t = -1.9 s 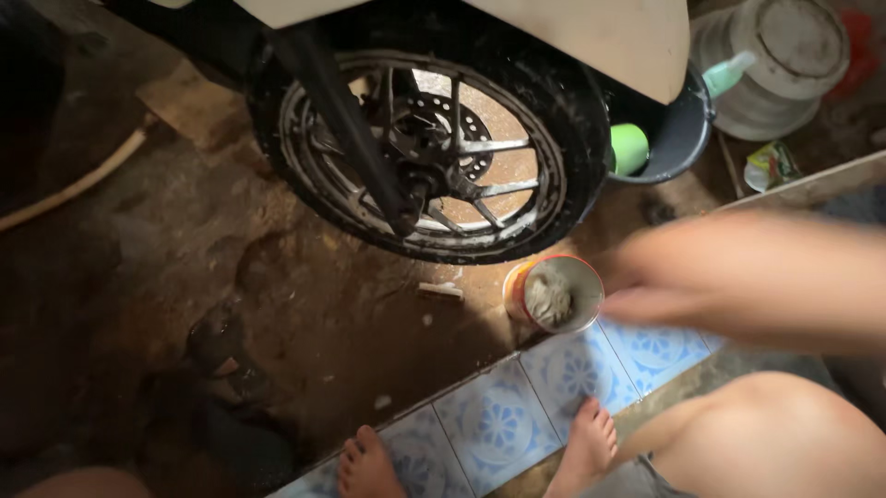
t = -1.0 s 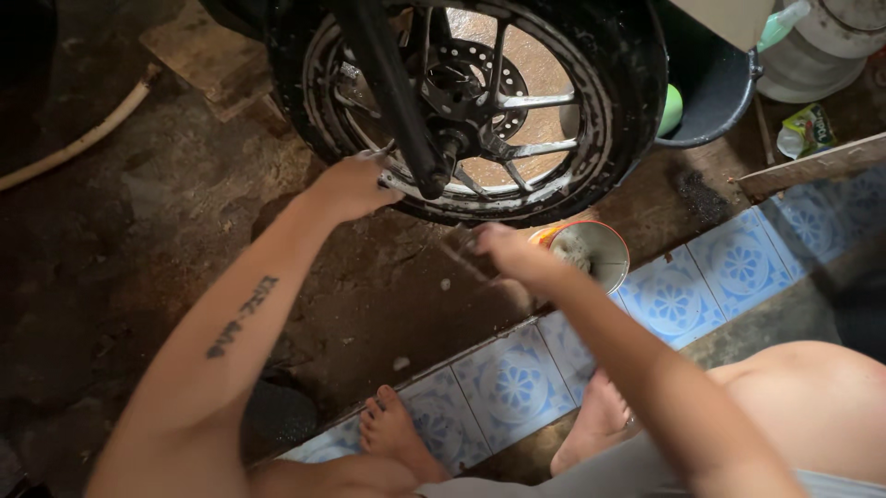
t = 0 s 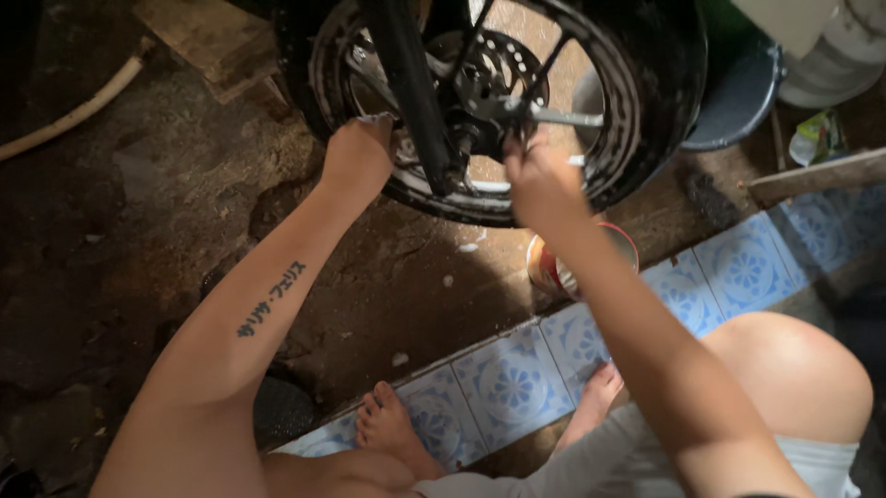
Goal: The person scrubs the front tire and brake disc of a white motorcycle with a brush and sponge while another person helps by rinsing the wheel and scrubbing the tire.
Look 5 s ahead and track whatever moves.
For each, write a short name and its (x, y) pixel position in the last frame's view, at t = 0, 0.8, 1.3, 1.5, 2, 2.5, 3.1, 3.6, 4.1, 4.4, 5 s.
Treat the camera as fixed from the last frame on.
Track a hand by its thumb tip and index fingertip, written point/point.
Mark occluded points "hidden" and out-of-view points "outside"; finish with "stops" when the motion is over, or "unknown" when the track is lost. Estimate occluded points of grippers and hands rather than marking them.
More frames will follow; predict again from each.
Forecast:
small scrub brush: (523, 136) (487, 173) (493, 166) (545, 126) (548, 158) (519, 187) (525, 170) (481, 192) (525, 202) (548, 184) (578, 138)
motorcycle front wheel with brake disc: (485, 86) (477, 94) (472, 91) (475, 96) (476, 91) (467, 101) (469, 92) (477, 88) (476, 95) (468, 94) (474, 103)
left hand: (396, 137)/(384, 124) (379, 153)/(379, 139) (386, 144)/(375, 141) (390, 143)/(377, 142) (390, 145)/(378, 86) (448, 227)/(444, 216) (476, 131)/(464, 100) (484, 127)/(479, 99) (490, 139)/(493, 122) (484, 93)/(494, 61) (480, 109)/(489, 87)
right hand: (513, 145)/(538, 150) (511, 135)/(502, 175) (507, 183)/(535, 186) (536, 143)/(574, 149) (528, 170)/(563, 154) (508, 198)/(518, 200) (505, 165)/(532, 127) (493, 216)/(519, 175) (505, 154)/(487, 190) (524, 163)/(498, 171) (583, 119)/(535, 130)

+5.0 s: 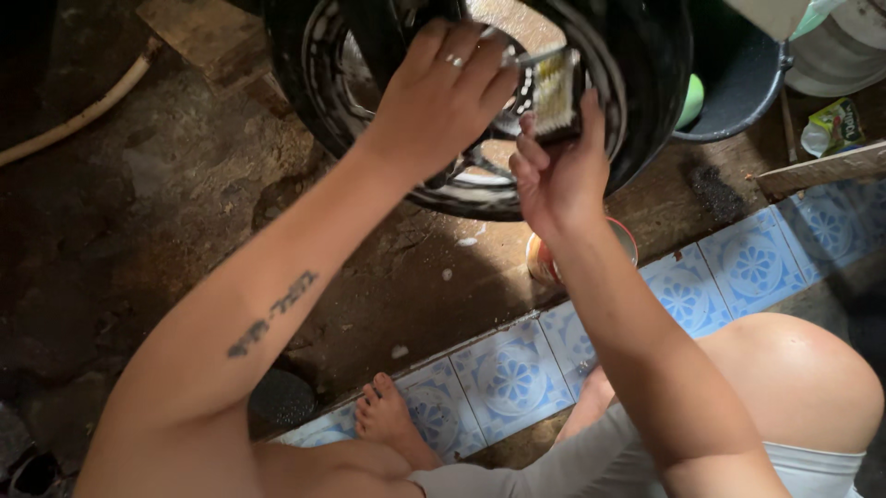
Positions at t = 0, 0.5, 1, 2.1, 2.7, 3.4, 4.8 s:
small scrub brush: (556, 94) (551, 72) (565, 80) (510, 119) (527, 136) (520, 116) (545, 88)
motorcycle front wheel with brake disc: (475, 75) (487, 67) (474, 63) (477, 67) (491, 65) (490, 66) (477, 60)
left hand: (481, 82)/(490, 58) (437, 83)/(417, 47) (344, 67)/(267, 18) (338, 63)/(248, 14) (350, 28)/outside (338, 41)/outside (327, 45)/(251, 15)
right hand: (592, 92)/(541, 105) (584, 73)/(544, 86) (591, 85)/(557, 92) (503, 143)/(525, 130) (520, 158)/(546, 122) (510, 159)/(545, 100) (525, 121)/(559, 91)

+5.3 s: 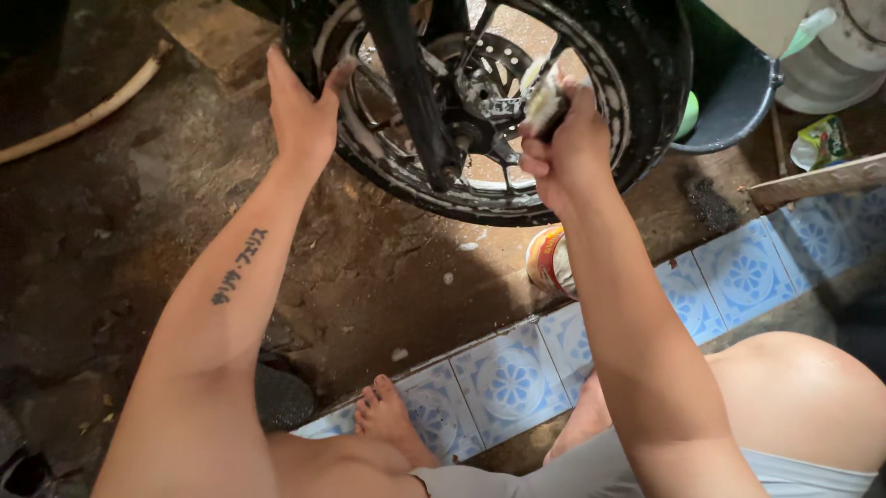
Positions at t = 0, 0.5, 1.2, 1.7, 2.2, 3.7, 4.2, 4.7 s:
small scrub brush: (545, 107) (552, 100) (555, 115) (547, 113) (516, 152) (503, 66) (502, 51) (483, 104)
left hand: (344, 69)/(269, 34) (349, 70)/(277, 46) (343, 44)/outside (349, 49)/outside (341, 36)/outside (344, 38)/outside (342, 37)/outside (346, 47)/outside
right hand: (571, 83)/(541, 101) (582, 102)/(542, 124) (542, 141)/(572, 111) (578, 101)/(548, 121) (498, 188)/(541, 129) (537, 52)/(500, 69) (533, 47)/(481, 77) (483, 81)/(469, 93)

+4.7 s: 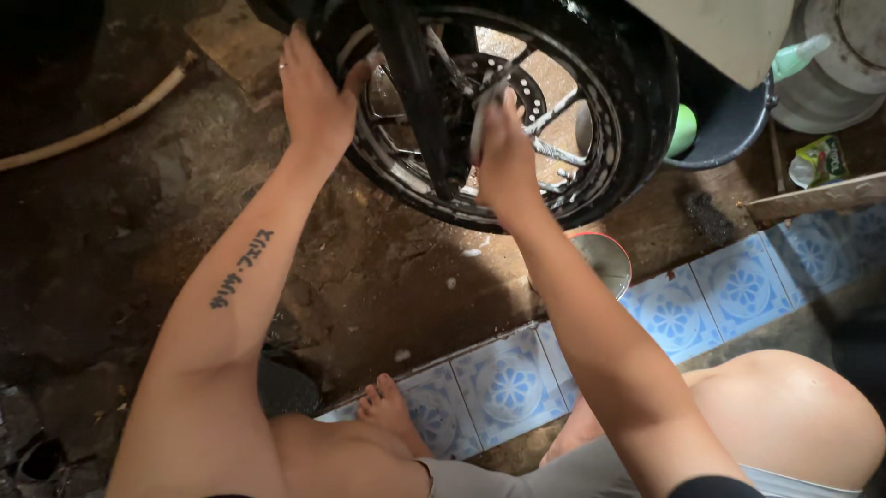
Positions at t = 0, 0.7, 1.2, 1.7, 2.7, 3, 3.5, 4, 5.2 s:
small scrub brush: (487, 122) (527, 118) (535, 124) (539, 167) (498, 189) (525, 170) (525, 172) (525, 174) (504, 201)
motorcycle front wheel with brake disc: (493, 105) (502, 83) (491, 99) (497, 91) (503, 89) (504, 94) (502, 91) (503, 105) (503, 105)
left hand: (365, 65)/(298, 20) (383, 29)/outside (392, 39)/outside (374, 45)/outside (378, 45)/(337, 4) (383, 43)/(342, 5) (359, 23)/outside outside outside
right hand: (488, 102)/(475, 112) (510, 157)/(545, 107) (513, 148)/(537, 145) (532, 184)/(557, 150) (486, 207)/(514, 181) (513, 190)/(535, 175) (518, 186)/(542, 165) (517, 180)/(535, 161) (501, 192)/(495, 203)

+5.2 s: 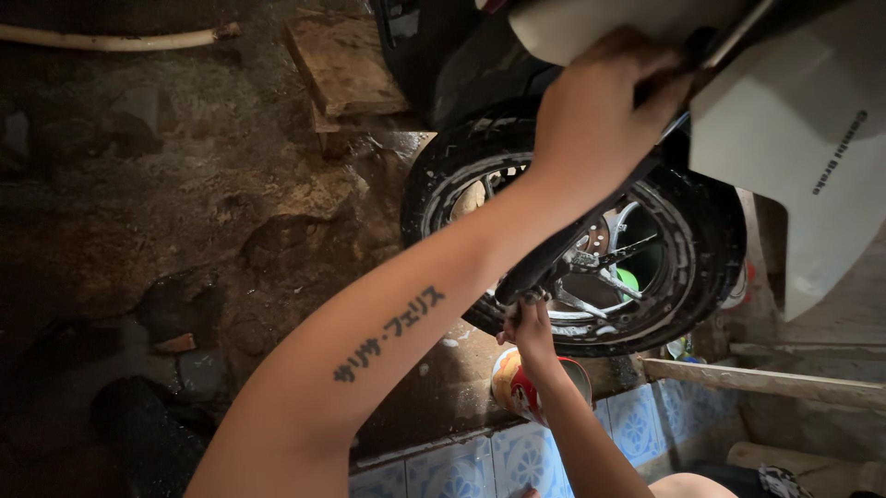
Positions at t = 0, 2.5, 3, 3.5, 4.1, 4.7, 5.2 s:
small scrub brush: (523, 304) (526, 286) (528, 297) (572, 278) (564, 294) (627, 285) (608, 283)
motorcycle front wheel with brake disc: (570, 235) (570, 235) (570, 235) (567, 244) (585, 242) stops
right hand: (524, 296)/(513, 302) (535, 278)/(536, 273) (537, 298)/(535, 286) (550, 293)/(589, 275) (585, 287)/(562, 297) (612, 300)/(631, 294) (589, 293)/(623, 285)

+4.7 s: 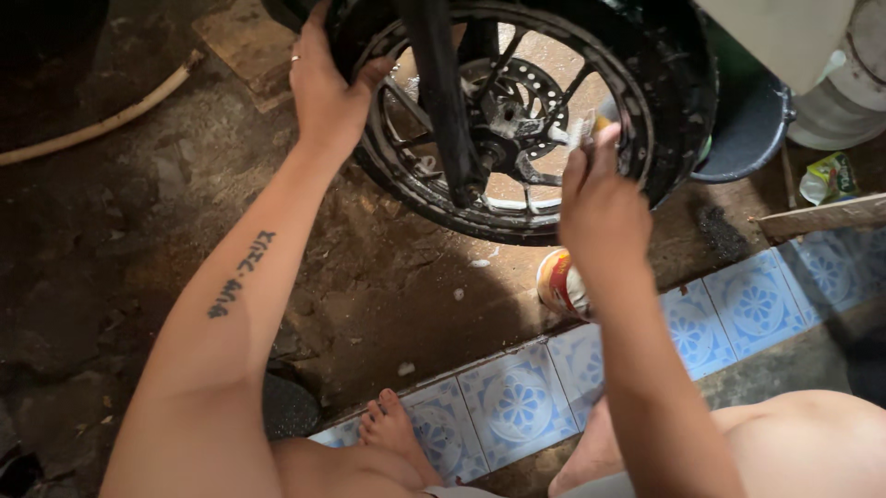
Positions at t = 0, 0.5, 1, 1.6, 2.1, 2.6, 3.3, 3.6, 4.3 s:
small scrub brush: (592, 136) (576, 143) (561, 167) (553, 185) (552, 178) (528, 184) (515, 199) (506, 205) (511, 183)
motorcycle front wheel with brake disc: (521, 111) (518, 105) (496, 116) (503, 105) (509, 106) stops
left hand: (384, 60)/outside (408, 36)/outside (386, 48)/outside (379, 68)/(312, 12) (380, 61)/outside (388, 58)/outside (385, 59)/(324, 2) (381, 90)/(308, 30) (380, 72)/(312, 15)
right hand: (576, 160)/(607, 144) (554, 164)/(599, 137) (551, 183)/(583, 164) (545, 182)/(545, 185) (543, 197)/(569, 179) (519, 196)/(543, 176) (507, 212)/(531, 191) (493, 213)/(520, 193) (498, 202)/(531, 174)

